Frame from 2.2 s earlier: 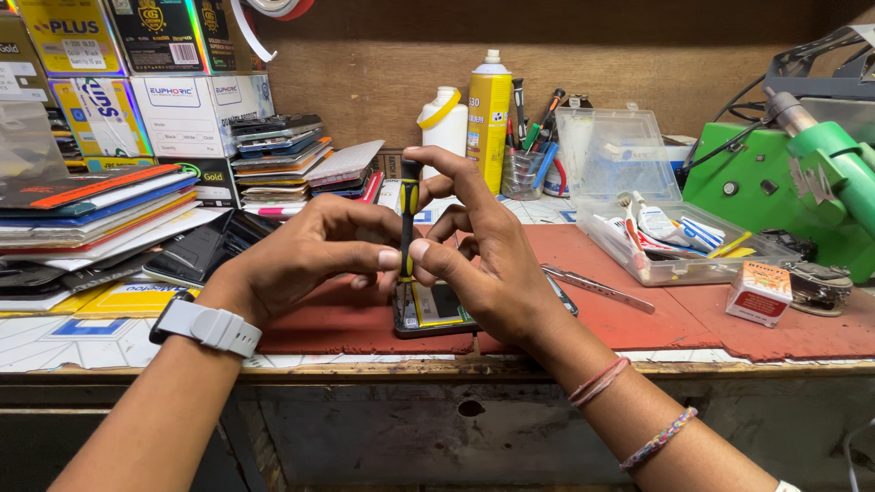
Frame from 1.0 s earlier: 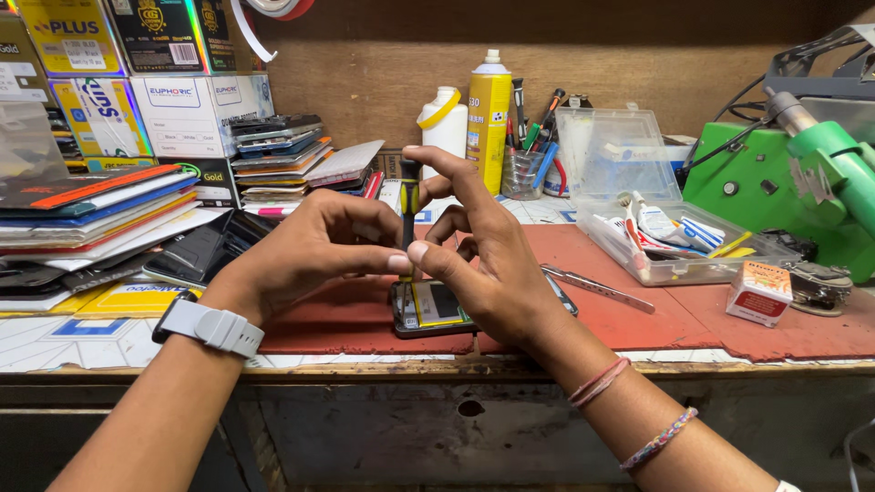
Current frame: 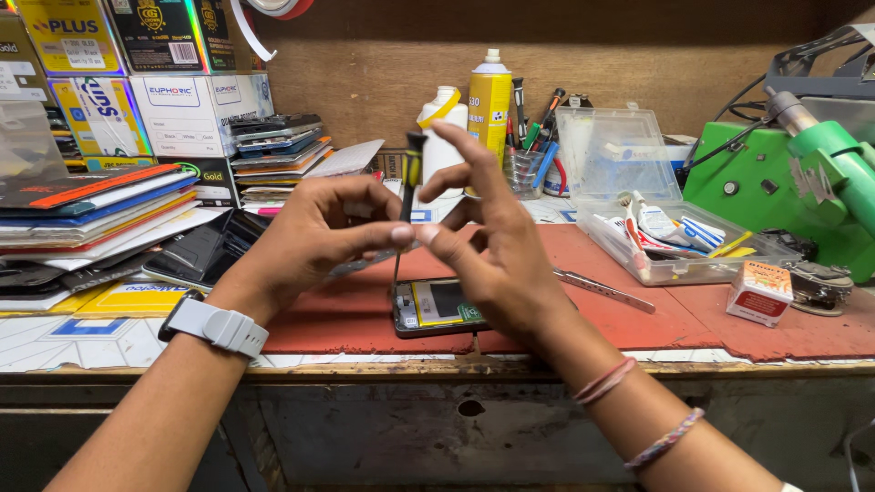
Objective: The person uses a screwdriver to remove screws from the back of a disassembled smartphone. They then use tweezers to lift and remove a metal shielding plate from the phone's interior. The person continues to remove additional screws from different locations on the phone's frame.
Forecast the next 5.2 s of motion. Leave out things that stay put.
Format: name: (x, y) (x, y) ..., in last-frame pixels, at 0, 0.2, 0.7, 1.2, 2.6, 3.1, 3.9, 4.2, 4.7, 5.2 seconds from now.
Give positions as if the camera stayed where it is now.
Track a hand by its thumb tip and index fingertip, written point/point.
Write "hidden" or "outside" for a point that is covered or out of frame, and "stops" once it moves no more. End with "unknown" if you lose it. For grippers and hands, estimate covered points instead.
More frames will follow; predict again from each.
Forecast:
black and yellow screwdriver: (406, 210) (403, 196) (423, 266) (421, 268) (450, 265) (477, 255) (480, 258) (481, 254) (478, 237) (505, 186)
metal tweezers: (602, 288) (585, 279) (560, 266) (497, 234) (501, 237) (521, 236) (542, 241) (544, 243) (550, 246) (555, 249)
left hand: (404, 236)/(396, 233) (400, 215)/(404, 209) (415, 274)/(413, 263) (389, 222)/(393, 222) (348, 231)/(342, 230) (355, 240)/(353, 235) (463, 270)/(477, 260) (466, 260)/(470, 242) (457, 235)/(460, 228) (447, 204)/(447, 197)
right hand: (425, 237)/(441, 129) (493, 206)/(493, 172) (571, 273)/(578, 263) (506, 242)/(506, 231) (483, 260)/(477, 257) (497, 251)/(501, 243) (543, 244)/(532, 215) (528, 227)/(520, 207) (498, 239)/(500, 223) (540, 174)/(540, 160)

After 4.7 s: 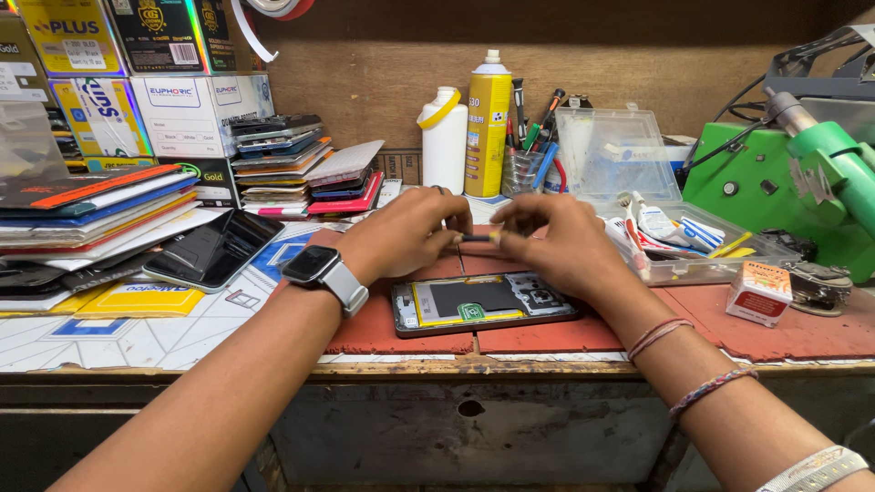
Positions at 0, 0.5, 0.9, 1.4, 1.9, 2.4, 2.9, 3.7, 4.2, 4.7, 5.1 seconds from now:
black and yellow screwdriver: (479, 238) (506, 187) (512, 184) (516, 194) (523, 189) (519, 188) (522, 192) (502, 194) (473, 194) (464, 197) (462, 199)
left hand: (458, 235)/(461, 228) (448, 204)/(448, 198) (456, 209)/(435, 210) (470, 246)/(457, 232) (474, 240)/(476, 229) (468, 245)/(469, 235) (468, 234)/(488, 213) (464, 211)/(466, 188) (456, 203)/(451, 193) (445, 202)/(447, 198) (440, 201)/(455, 203)
right hand: (499, 240)/(501, 224) (541, 175)/(541, 161) (549, 169)/(559, 152) (529, 179)/(550, 139) (515, 191)/(552, 129) (517, 200)/(549, 127) (516, 196)/(557, 158) (519, 180)/(550, 176) (514, 188)/(514, 183) (510, 193)/(508, 187) (502, 199)/(501, 188)

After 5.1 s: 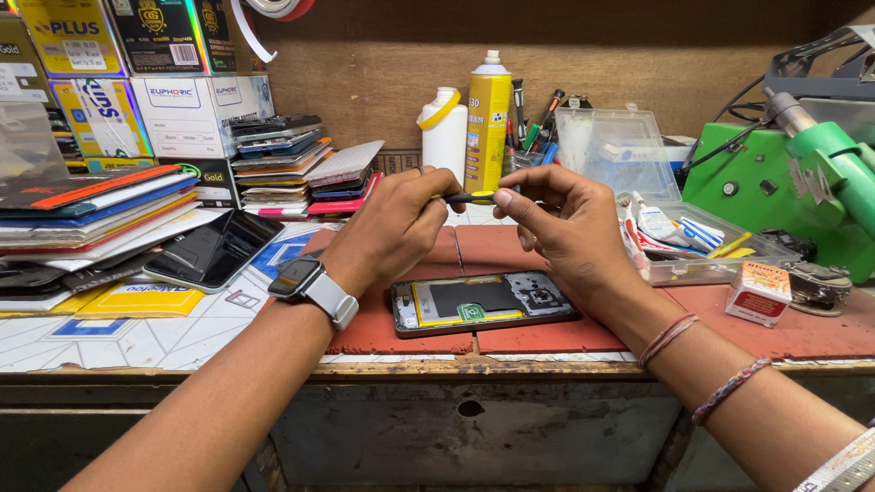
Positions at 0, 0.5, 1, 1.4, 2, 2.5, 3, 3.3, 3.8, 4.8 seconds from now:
left hand: (440, 200)/(455, 202) (460, 202)/(451, 206) (468, 202)/(447, 202) (469, 200)/(448, 199) (459, 186)/(450, 199) (467, 201)/(459, 196) (479, 207)/(471, 202) (473, 205)/(467, 201) (465, 191)/(457, 190) (463, 196)/(455, 194)
right hand: (503, 198)/(501, 187) (495, 206)/(494, 194) (499, 204)/(495, 194) (501, 200)/(497, 191) (495, 208)/(492, 196) (504, 198)/(500, 206) (526, 174)/(515, 243) (538, 169)/(515, 242) (503, 201)/(499, 214) (507, 191)/(509, 203)

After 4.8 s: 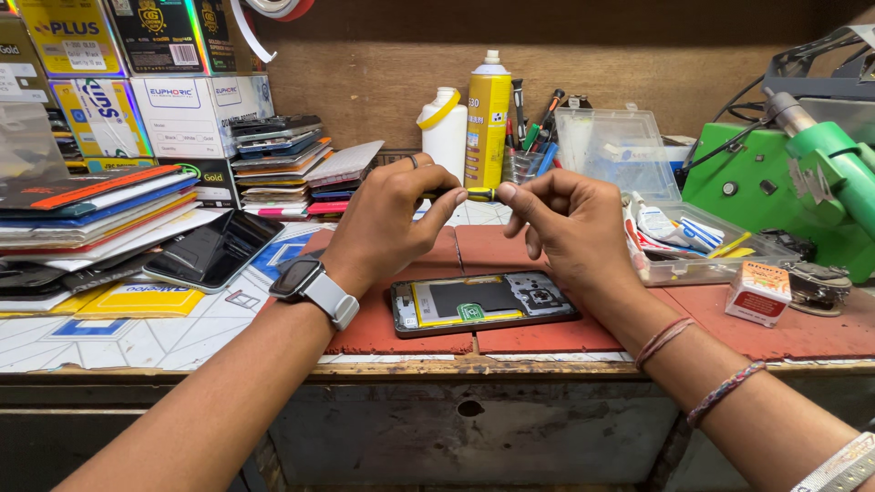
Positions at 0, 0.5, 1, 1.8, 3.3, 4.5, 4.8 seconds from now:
black and yellow screwdriver: (459, 194) (461, 193) (465, 210) (408, 227) (392, 233) stops
left hand: (462, 196)/(455, 194) (461, 196)/(456, 200) (462, 195)/(472, 209) (396, 243)/(409, 238) (383, 249)/(410, 241) (410, 256)/(395, 248) (386, 243)/(411, 229)
right hand: (506, 191)/(508, 203) (507, 195)/(506, 181) (478, 177)/(477, 142) (416, 194)/(414, 152) (388, 201)/(387, 162) (424, 210)/(391, 151) (424, 213)/(386, 153)

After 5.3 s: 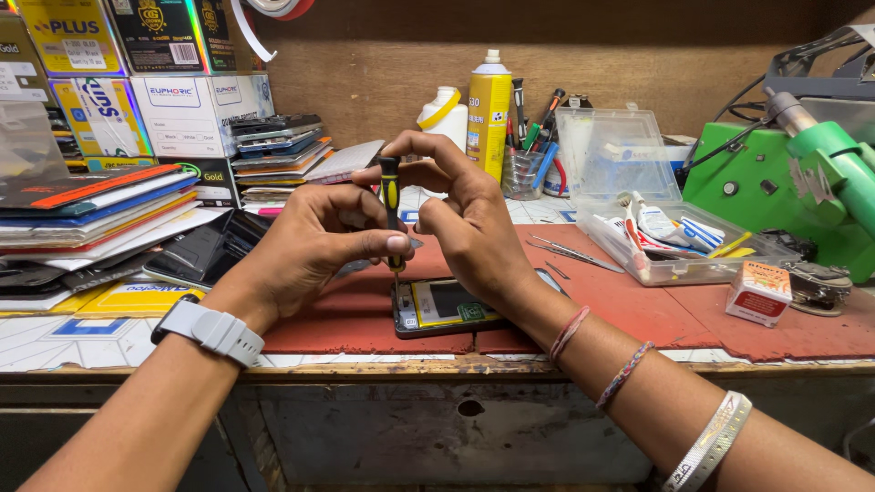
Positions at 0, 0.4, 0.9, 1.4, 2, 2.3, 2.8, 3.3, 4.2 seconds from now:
left hand: (397, 242)/(394, 237) (402, 246)/(400, 242) (401, 254)/(393, 246) (383, 250)/(407, 238) (380, 253)/(397, 239) (411, 248)/(395, 250) (408, 251)/(389, 246) (411, 246)/(398, 239) (413, 251)/(414, 217)
right hand: (433, 208)/(389, 150) (432, 211)/(389, 150) (414, 214)/(370, 150) (424, 215)/(383, 152) stops

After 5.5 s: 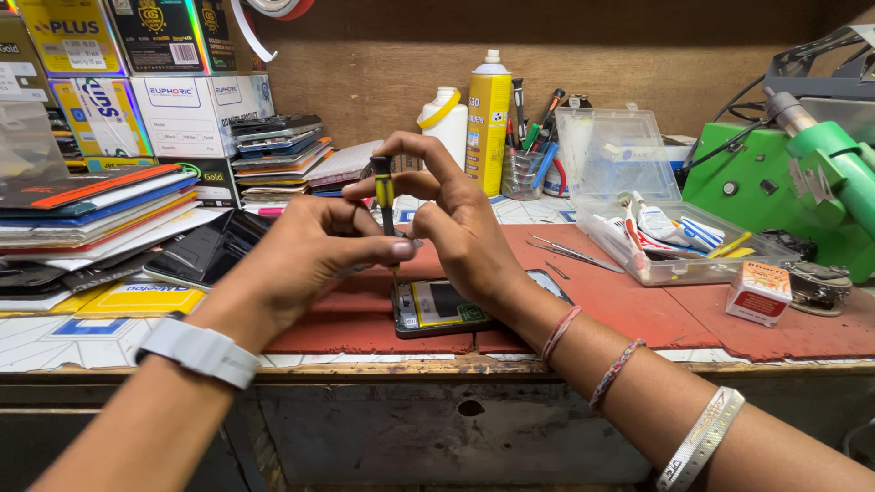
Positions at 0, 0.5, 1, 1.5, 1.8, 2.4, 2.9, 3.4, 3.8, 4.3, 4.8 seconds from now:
black and yellow screwdriver: (388, 230) (387, 229) (387, 229) (406, 217) (426, 203) (425, 196) (426, 196) (427, 194) (427, 195) (462, 245) (462, 232)
left hand: (402, 247)/(388, 255) (405, 252)/(388, 254) (405, 256)/(380, 259) (341, 196)/(338, 217) (370, 251)/(386, 246) (387, 277)/(397, 265) (386, 275)/(391, 265) (380, 265)/(388, 253) (381, 261)/(392, 254) (372, 261)/(392, 262) (378, 254)/(393, 248)
right hand: (423, 218)/(381, 145) (424, 219)/(379, 144) (426, 224)/(382, 145) (415, 193)/(412, 142) (440, 171)/(444, 126) (447, 167)/(458, 130) (457, 168)/(462, 133) (463, 172)/(468, 140) (463, 172)/(468, 140) (452, 314)/(433, 248) (480, 340)/(452, 249)

